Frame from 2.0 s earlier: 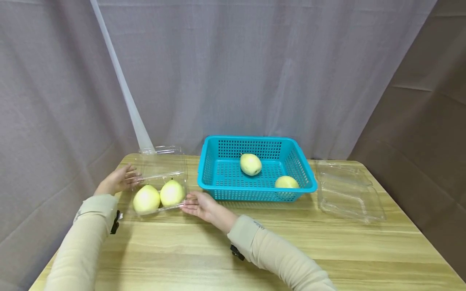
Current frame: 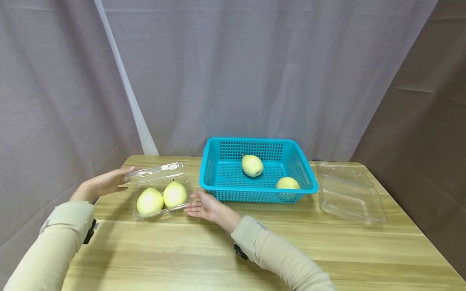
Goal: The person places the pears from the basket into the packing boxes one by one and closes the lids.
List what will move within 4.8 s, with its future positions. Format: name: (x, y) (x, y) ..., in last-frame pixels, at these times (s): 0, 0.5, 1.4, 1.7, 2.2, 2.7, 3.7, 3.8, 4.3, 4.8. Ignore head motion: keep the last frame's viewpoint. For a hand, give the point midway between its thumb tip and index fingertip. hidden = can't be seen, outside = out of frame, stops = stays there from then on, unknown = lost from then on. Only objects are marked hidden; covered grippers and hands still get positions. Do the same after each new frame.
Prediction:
left hand: (146, 168) (149, 177) (156, 190) (149, 191) (147, 210) (146, 219) (148, 218) (149, 218) (146, 219) (144, 221)
right hand: (201, 193) (201, 192) (195, 200) (194, 201) (194, 201) (195, 202) (196, 203) (196, 203) (199, 204) (206, 206)

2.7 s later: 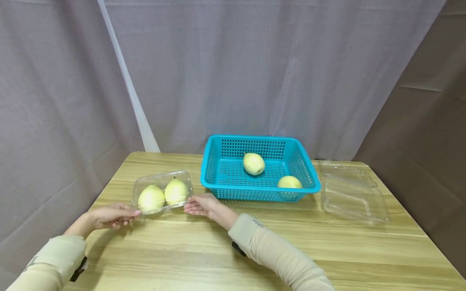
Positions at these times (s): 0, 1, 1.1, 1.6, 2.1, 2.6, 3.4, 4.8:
left hand: (146, 216) (149, 216) (150, 216) (146, 217) (144, 219) (161, 201) (200, 181) (240, 168)
right hand: (196, 200) (197, 201) (197, 201) (200, 202) (207, 204) (212, 208) (224, 210) (247, 192)

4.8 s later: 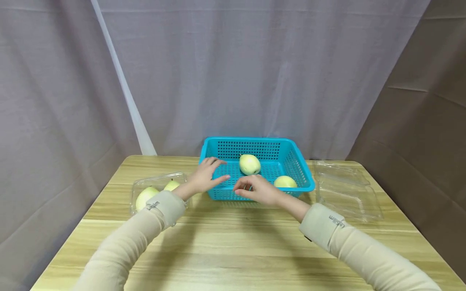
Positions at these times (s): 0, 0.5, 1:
right hand: (242, 192) (250, 182) (253, 166)

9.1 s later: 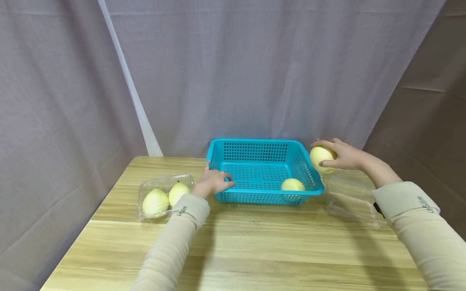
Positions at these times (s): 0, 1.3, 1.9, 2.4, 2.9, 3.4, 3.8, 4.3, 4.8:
pale yellow pear: hidden (345, 178) (346, 187) (344, 193) (343, 197) (343, 200) stops

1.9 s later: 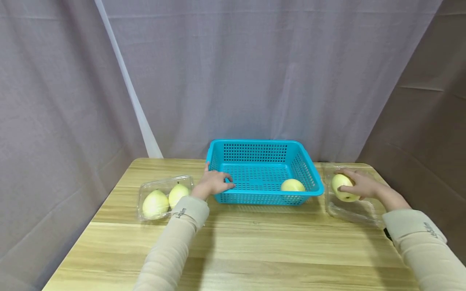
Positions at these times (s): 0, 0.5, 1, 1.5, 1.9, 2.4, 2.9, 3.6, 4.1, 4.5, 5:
pale yellow pear: (346, 188) (344, 193) (343, 197) (343, 200) stops
right hand: (342, 181) (341, 187) (341, 190) (342, 192) (341, 192) (341, 192) (339, 192) (337, 191) (337, 187) (337, 183) (336, 181)

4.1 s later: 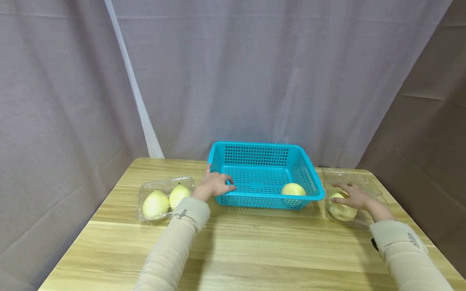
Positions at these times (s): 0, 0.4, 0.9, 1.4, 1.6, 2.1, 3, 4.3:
right hand: (338, 192) (338, 188) (337, 185) (336, 182) (335, 180) (328, 177) (311, 176) (297, 183)

